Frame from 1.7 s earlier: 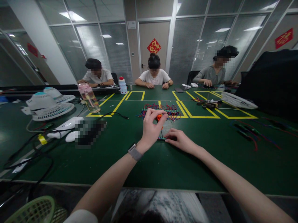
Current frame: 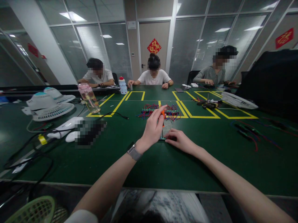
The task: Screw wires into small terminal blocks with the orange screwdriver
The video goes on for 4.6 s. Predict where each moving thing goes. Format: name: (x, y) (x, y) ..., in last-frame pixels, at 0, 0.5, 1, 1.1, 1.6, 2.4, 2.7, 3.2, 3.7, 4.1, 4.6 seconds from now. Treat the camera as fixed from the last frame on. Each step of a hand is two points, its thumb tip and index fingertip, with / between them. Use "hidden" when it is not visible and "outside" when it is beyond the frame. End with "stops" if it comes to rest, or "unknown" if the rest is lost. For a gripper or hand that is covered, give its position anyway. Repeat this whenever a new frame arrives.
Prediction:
orange screwdriver: (163, 123) (164, 125) (165, 124) (165, 124) (166, 125) (171, 128) stops
left hand: (163, 116)/(168, 107) (172, 120)/(174, 114) (167, 117)/(171, 110) (169, 118)/(172, 113) (170, 125)/(174, 112) (173, 130)/(181, 117) (171, 128)/(176, 113) (172, 128)/(176, 113) (172, 129)/(178, 115) stops

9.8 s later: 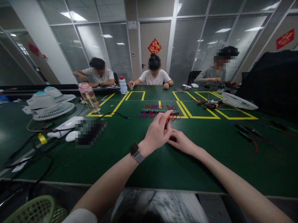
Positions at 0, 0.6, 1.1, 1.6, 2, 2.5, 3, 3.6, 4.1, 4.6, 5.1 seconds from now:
orange screwdriver: (167, 124) (165, 122) (165, 123) (163, 121) stops
left hand: (169, 125)/(173, 111) (167, 122)/(171, 108) (170, 123)/(173, 113) (168, 119)/(171, 112) (167, 118)/(171, 112) (165, 117)/(169, 110) (166, 116)/(169, 111) (163, 116)/(168, 110) (166, 116)/(168, 112) (166, 116)/(167, 109) (162, 115)/(164, 106)

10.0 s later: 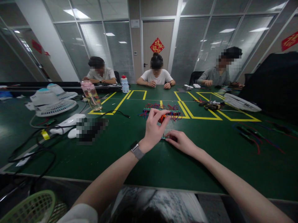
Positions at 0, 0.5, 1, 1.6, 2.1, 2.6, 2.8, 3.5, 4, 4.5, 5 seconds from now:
left hand: (168, 116)/(171, 112) (167, 115)/(169, 111) (169, 116)/(171, 110) (166, 114)/(171, 108) (167, 114)/(172, 111) (168, 115)/(173, 112) (168, 114)/(175, 110) (169, 116)/(173, 113) (167, 114)/(170, 110) (166, 114)/(170, 106) (165, 114)/(167, 105)

